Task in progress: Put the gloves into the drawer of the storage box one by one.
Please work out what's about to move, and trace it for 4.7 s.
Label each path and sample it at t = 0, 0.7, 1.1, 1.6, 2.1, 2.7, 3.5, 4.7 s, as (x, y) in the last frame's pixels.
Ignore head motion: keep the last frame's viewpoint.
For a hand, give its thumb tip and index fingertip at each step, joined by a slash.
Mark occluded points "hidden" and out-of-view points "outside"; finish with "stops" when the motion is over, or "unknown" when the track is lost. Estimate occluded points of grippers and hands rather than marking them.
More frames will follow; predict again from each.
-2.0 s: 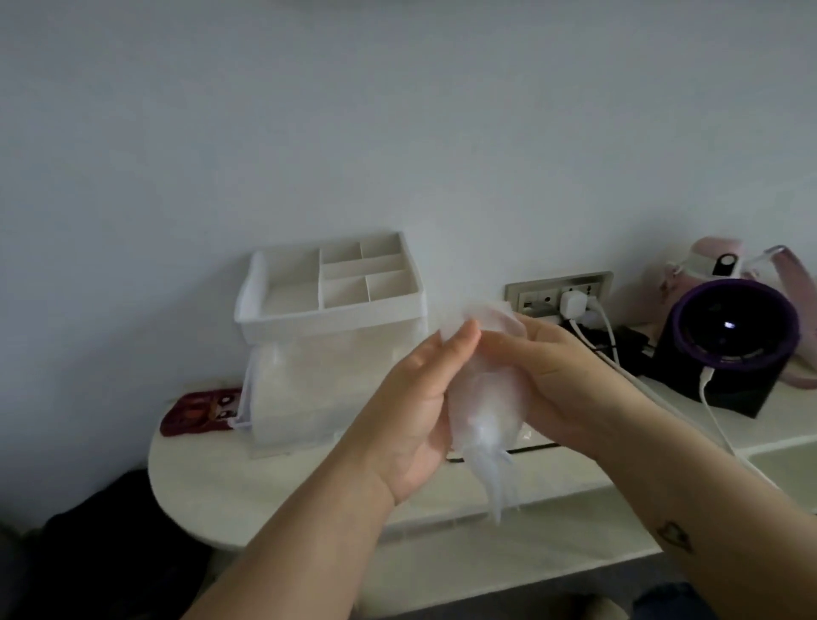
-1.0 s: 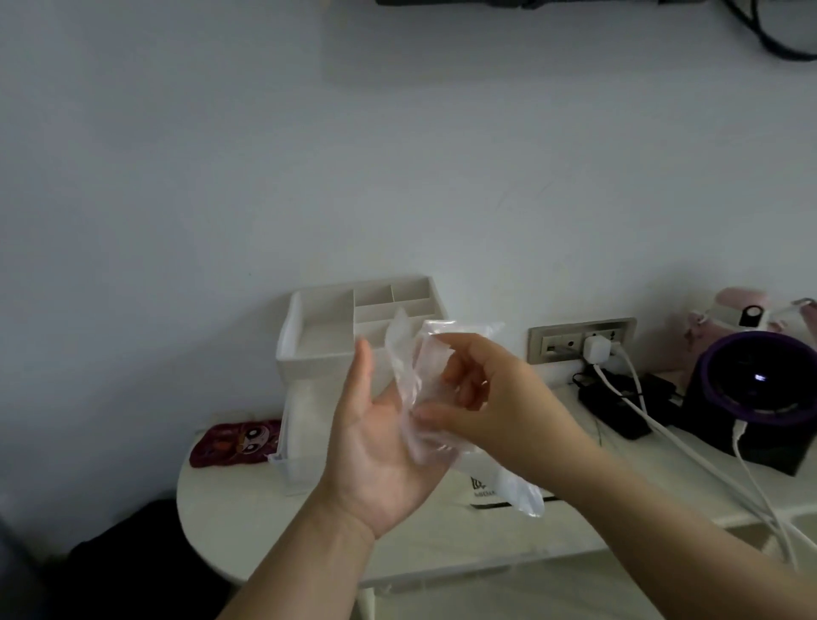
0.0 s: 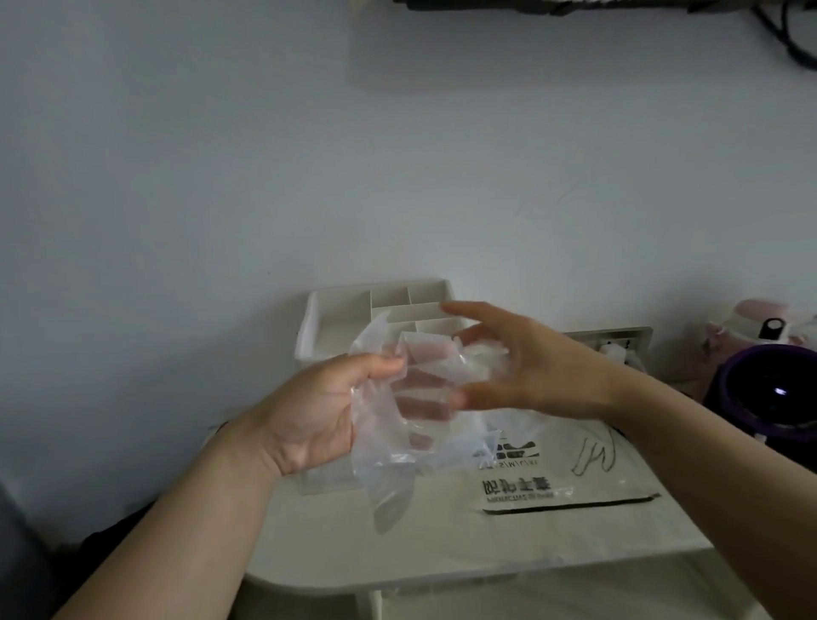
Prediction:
clear plastic glove: (406, 415) (412, 388) (405, 402) (370, 419) (403, 412) (413, 422) hidden hidden
clear plastic glove: hidden (534, 398) (498, 404) (487, 448) (510, 370) (486, 356) (432, 387) (386, 381)
left hand: (406, 365)/(453, 354) (369, 359)/(365, 340) (338, 369)/(338, 361) (332, 375)/(324, 358) (397, 444)/(398, 410) (454, 362)/(443, 344) (428, 327)/(439, 336) (340, 303)/(349, 318)
right hand: (441, 400)/(428, 322) (473, 327)/(485, 356) (450, 340)/(463, 328) (392, 429)/(407, 385) (403, 437)/(429, 406) (442, 324)/(434, 308) (454, 343)/(433, 318) (421, 366)/(418, 380)

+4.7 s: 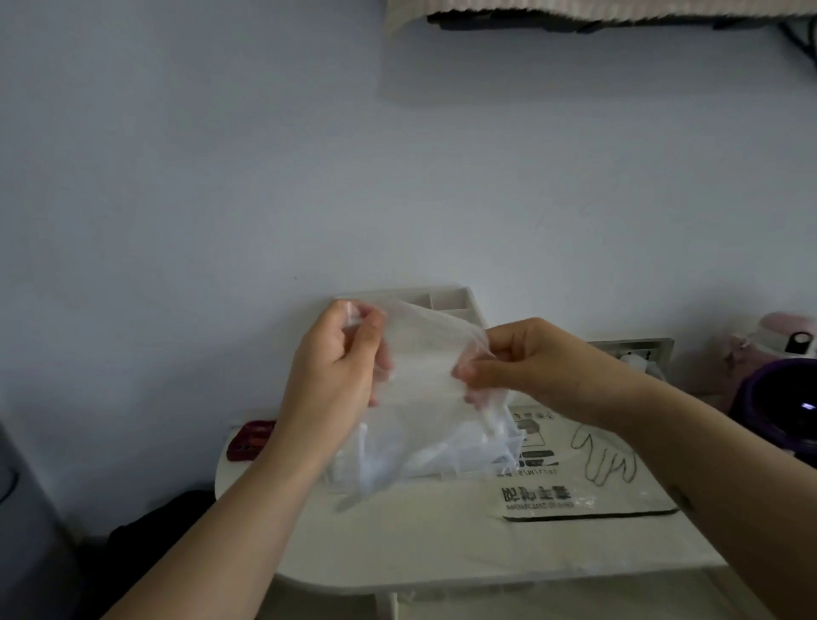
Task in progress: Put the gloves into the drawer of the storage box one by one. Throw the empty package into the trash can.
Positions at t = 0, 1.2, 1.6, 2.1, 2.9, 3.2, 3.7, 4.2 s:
clear plastic glove: (419, 384) (404, 401) (394, 411) (422, 417) (426, 415) (431, 404) (420, 412) hidden
translucent plastic drawer: (425, 445) (425, 445) (425, 445) (425, 445) (425, 445) (425, 445) (425, 445) (411, 407)
left hand: (374, 308)/(383, 323) (379, 373)/(393, 377) (371, 367)/(388, 347) (407, 439)/(410, 408) (418, 444)/(403, 402) (422, 442)/(411, 399) (394, 486)/(388, 433) (361, 414)/(349, 396)
right hand: (455, 370)/(449, 383) (395, 452)/(400, 426) (399, 427)/(411, 443) (409, 444)/(419, 429) (432, 422)/(433, 396) (407, 429)/(456, 449) (474, 465)/(470, 422) (473, 390)/(478, 366)

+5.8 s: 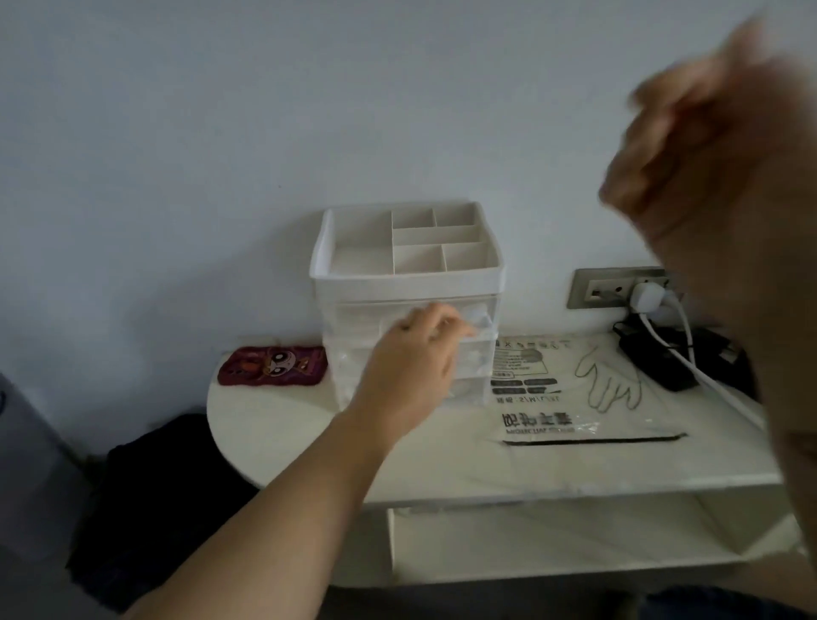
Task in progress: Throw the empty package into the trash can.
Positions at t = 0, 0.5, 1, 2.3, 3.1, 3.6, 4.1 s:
printed clear glove package: (574, 390) (569, 396) (589, 419) (238, 372) outside (152, 473) hidden
left hand: (447, 347)/(464, 324) (522, 472)/(526, 426) (520, 471)/(528, 453) (267, 296)/(268, 281) outside (143, 488)/(151, 474) (203, 509)/(205, 503)

